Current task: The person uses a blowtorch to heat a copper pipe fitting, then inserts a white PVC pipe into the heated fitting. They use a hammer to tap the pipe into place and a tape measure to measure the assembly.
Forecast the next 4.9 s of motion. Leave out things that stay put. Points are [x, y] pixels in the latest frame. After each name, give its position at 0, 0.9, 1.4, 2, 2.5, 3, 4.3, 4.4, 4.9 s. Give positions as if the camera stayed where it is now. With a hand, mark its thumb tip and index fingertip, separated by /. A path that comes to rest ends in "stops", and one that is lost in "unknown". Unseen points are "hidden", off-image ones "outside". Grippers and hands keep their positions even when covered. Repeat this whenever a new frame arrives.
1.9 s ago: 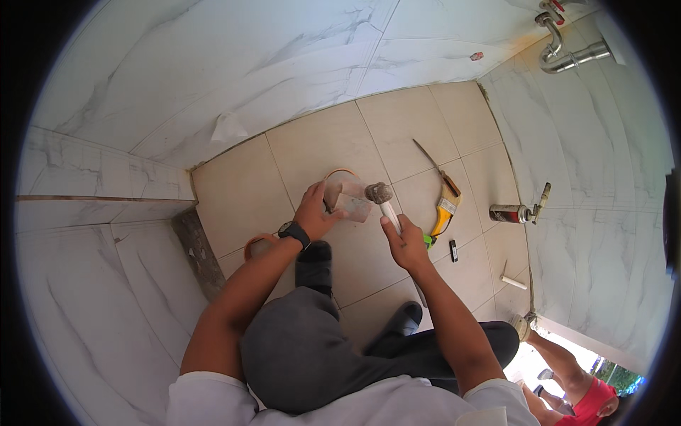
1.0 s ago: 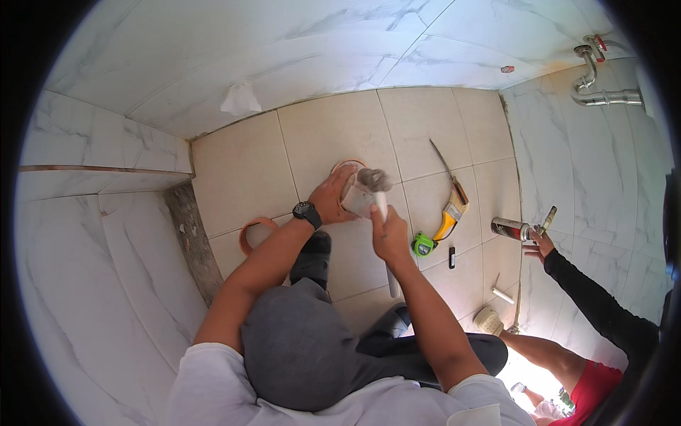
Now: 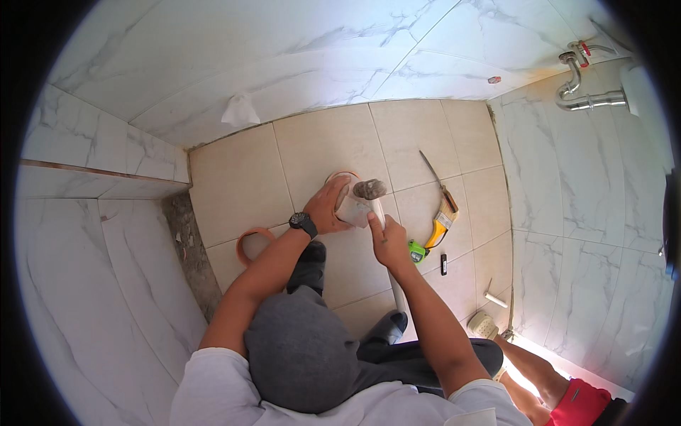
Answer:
ball-peen hammer with white handle: [378, 210] [386, 158] [372, 157] [356, 155] [368, 157] [367, 158] [377, 166] [377, 167] [372, 161]
orange PVC pipe ring: [255, 246] [255, 246] [255, 246] [255, 246] [255, 246] [255, 246] [255, 246] [260, 246] [311, 149]
left hand: [353, 227]/[348, 177] [359, 206]/[334, 167] [358, 205]/[334, 169] [355, 205]/[319, 168] [350, 206]/[328, 175] [346, 209]/[334, 171] [288, 253]/[261, 204] [282, 260]/[257, 212] [305, 173]/[307, 127]
right hand: [373, 214]/[380, 229] [386, 166]/[402, 180] [372, 166]/[388, 171] [365, 169]/[370, 168] [372, 169]/[382, 168] [373, 173]/[379, 171] [377, 177]/[392, 182] [376, 177]/[391, 182] [375, 175]/[384, 176]

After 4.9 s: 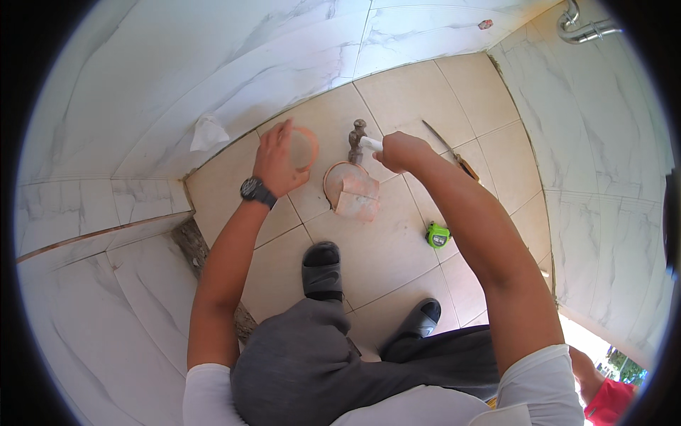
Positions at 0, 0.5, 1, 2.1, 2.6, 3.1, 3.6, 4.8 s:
ball-peen hammer with white handle: [371, 144] [370, 143] [377, 153] [390, 157] [390, 157] [388, 160] [386, 160] [365, 143]
orange PVC pipe ring: [298, 148] [334, 148] [337, 148] [320, 148] [315, 161] [338, 139] [350, 149] [322, 148]
left hand: [302, 173]/[290, 126] [322, 164]/[347, 124] [320, 160]/[356, 132] [340, 143]/[306, 131] [326, 145]/[294, 147] [355, 149]/[340, 124] [362, 148]/[360, 136] [340, 132]/[317, 124]
right hand: [377, 159]/[388, 157] [378, 160]/[386, 158] [385, 171]/[393, 167] [396, 177]/[405, 173] [395, 179]/[408, 176] [395, 183]/[404, 178] [398, 185]/[398, 179] [388, 162]/[383, 157]

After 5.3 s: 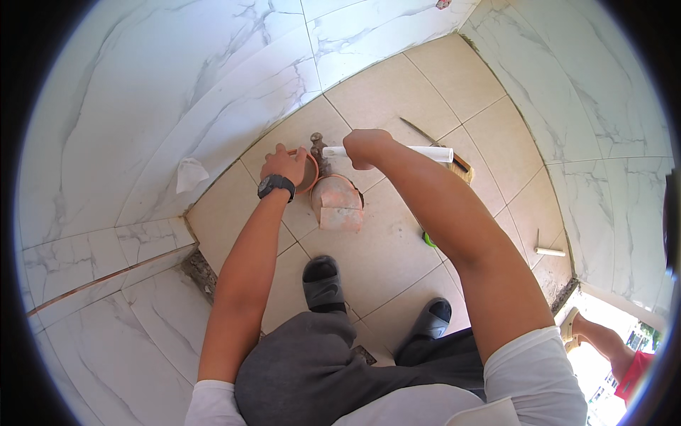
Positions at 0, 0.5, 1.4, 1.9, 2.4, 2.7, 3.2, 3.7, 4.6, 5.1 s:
ball-peen hammer with white handle: [335, 152] [339, 152] [382, 173] [361, 151] [341, 148] [358, 148] [382, 166] [388, 174] [375, 159] [350, 149]
orange PVC pipe ring: [301, 170] [301, 169] [320, 164] [315, 162] [304, 170] [314, 166] [326, 159] [339, 159] [309, 165] [306, 169]
left hand: [304, 148]/[283, 152] [310, 149]/[292, 149] [336, 152]/[323, 140] [325, 149]/[305, 142] [312, 156]/[288, 154] [330, 157]/[310, 146] [341, 163]/[336, 143] [348, 168]/[346, 146] [324, 163]/[299, 147] [321, 167]/[292, 150]
right hand: [363, 161]/[357, 158] [366, 162]/[360, 159] [391, 195]/[396, 188] [381, 168]/[382, 160] [372, 153]/[366, 150] [382, 159]/[380, 153] [393, 186]/[397, 178] [395, 196]/[404, 189] [385, 180]/[392, 171] [376, 157]/[371, 152]

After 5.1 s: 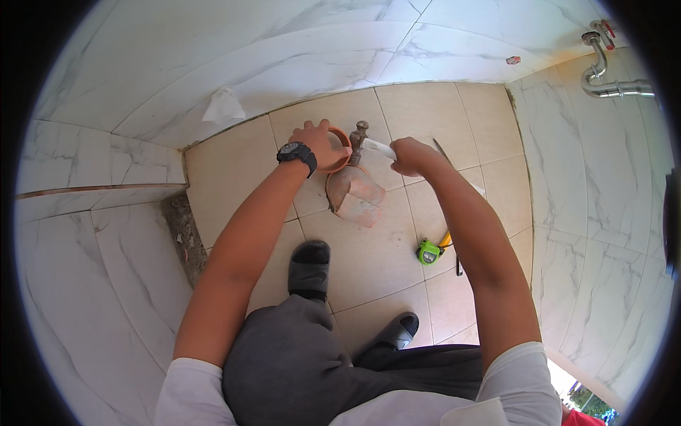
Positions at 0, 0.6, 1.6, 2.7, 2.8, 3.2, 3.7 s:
ball-peen hammer with white handle: [379, 148] [357, 142] [387, 174] [380, 152] [378, 150] [361, 142] [361, 141]
orange PVC pipe ring: [332, 150] [310, 155] [348, 143] [327, 149] [324, 151] [318, 158] [320, 160]
left hand: [349, 154]/[323, 126] [328, 154]/[296, 132] [354, 159]/[362, 134] [344, 142]/[327, 124] [339, 141]/[320, 126] [325, 148]/[300, 139] [330, 151]/[304, 140]
right hand: [401, 165]/[396, 158] [380, 156]/[374, 150] [394, 203]/[391, 194] [399, 175]/[394, 169] [400, 168]/[394, 163] [389, 150]/[384, 148] [393, 149]/[386, 148]

